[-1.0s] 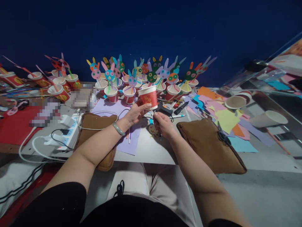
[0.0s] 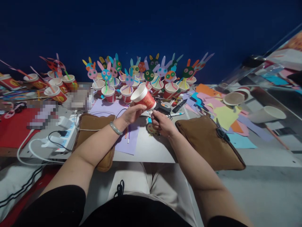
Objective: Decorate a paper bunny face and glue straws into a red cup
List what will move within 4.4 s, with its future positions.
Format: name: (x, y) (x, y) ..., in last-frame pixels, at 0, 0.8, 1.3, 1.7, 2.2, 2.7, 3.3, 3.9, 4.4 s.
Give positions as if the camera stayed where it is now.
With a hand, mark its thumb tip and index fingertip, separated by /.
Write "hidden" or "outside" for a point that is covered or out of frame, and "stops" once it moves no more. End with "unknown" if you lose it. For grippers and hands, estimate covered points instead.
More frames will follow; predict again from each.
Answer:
red paper cup with white rim: (144, 97) (142, 99) (143, 98) (143, 98) (144, 98) (146, 97) (143, 97) (137, 95) (143, 98)
left hand: (147, 106)/(147, 95) (148, 104)/(148, 96) (143, 106)/(147, 100) (147, 104)/(146, 96) (146, 105)/(148, 103) (149, 104)/(146, 97) (146, 104)/(147, 96) (138, 93)/(144, 95) (142, 94)/(150, 100)
right hand: (152, 109)/(153, 118) (150, 111)/(152, 120) (149, 114)/(152, 120) (150, 112)/(153, 120) (148, 114)/(151, 120) (149, 114)/(152, 119) (152, 110)/(154, 119) (155, 110)/(157, 117) (154, 114)/(155, 119)

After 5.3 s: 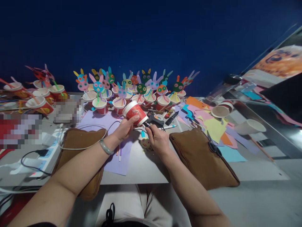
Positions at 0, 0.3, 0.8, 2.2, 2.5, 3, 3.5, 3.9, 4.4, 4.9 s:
slim craft knife: (147, 126) (147, 126) (146, 127) (144, 128) (142, 129) (144, 128) stops
left hand: (139, 115)/(140, 115) (141, 118)/(138, 113) (138, 118)/(137, 109) (138, 117)/(136, 108) (138, 118)/(137, 109) (138, 116)/(136, 112) (136, 117)/(135, 107) (137, 118)/(138, 110) (137, 115)/(137, 108) (135, 116)/(136, 111)

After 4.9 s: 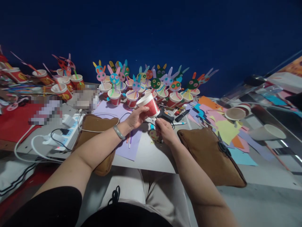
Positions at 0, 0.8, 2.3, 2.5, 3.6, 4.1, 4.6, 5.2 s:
left hand: (150, 107)/(150, 103) (151, 108)/(150, 104) (150, 107)/(149, 100) (152, 107)/(149, 101) (153, 108)/(150, 99) (149, 107)/(148, 105) (143, 99)/(144, 99) (148, 101)/(148, 102)

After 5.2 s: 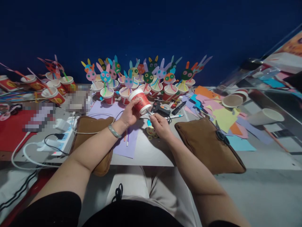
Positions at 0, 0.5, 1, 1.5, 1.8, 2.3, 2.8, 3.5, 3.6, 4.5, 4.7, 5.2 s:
left hand: (140, 97)/(142, 98) (140, 98)/(143, 98) (143, 100)/(142, 100) (146, 103)/(143, 96) (145, 104)/(144, 97) (144, 103)/(142, 97) (144, 102)/(143, 95) (144, 103)/(141, 100) (143, 102)/(141, 100) (141, 103)/(144, 96) stops

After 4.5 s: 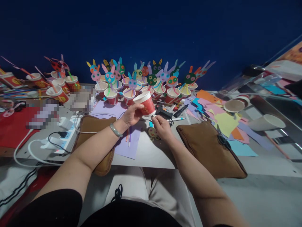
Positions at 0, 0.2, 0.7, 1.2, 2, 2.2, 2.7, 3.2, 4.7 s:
red paper cup with white rim: (145, 103) (145, 103) (145, 103) (145, 103) (144, 103) (142, 102) (145, 106) (149, 113) (151, 114)
slim craft knife: (152, 117) (153, 117) (153, 117) (152, 117) (152, 117) (152, 116) (165, 112) stops
left hand: (145, 105)/(147, 98) (148, 105)/(148, 96) (145, 105)/(148, 98) (144, 106)/(144, 102) (147, 106)/(145, 103) (145, 104)/(143, 100) (152, 108)/(149, 102) (158, 119)/(155, 110) (159, 124)/(155, 108)
right hand: (151, 117)/(154, 124) (152, 117)/(155, 124) (152, 117)/(155, 124) (151, 117)/(154, 125) (151, 118)/(154, 124) (151, 118)/(155, 124) (165, 109)/(164, 117) (167, 108)/(166, 117) (163, 111)/(162, 119)

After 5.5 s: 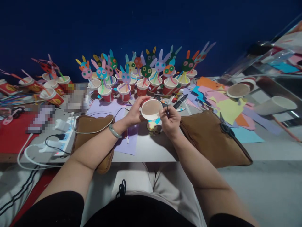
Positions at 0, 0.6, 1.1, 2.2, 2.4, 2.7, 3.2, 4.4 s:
red paper cup with white rim: (151, 108) (155, 104) (151, 109) (145, 103) (145, 104) (146, 103) (147, 105) (147, 106)
slim craft knife: (167, 110) (171, 105) (169, 102) (154, 109) (153, 108) stops
left hand: (155, 120)/(150, 98) (149, 112)/(149, 94) (153, 115)/(153, 103) (148, 107)/(142, 91) (149, 107)/(142, 90) (150, 108)/(144, 90) (144, 105)/(144, 94) (147, 108)/(144, 98)
right hand: (158, 110)/(161, 115) (162, 104)/(165, 111) (163, 101)/(164, 110) (153, 109)/(155, 116) stops

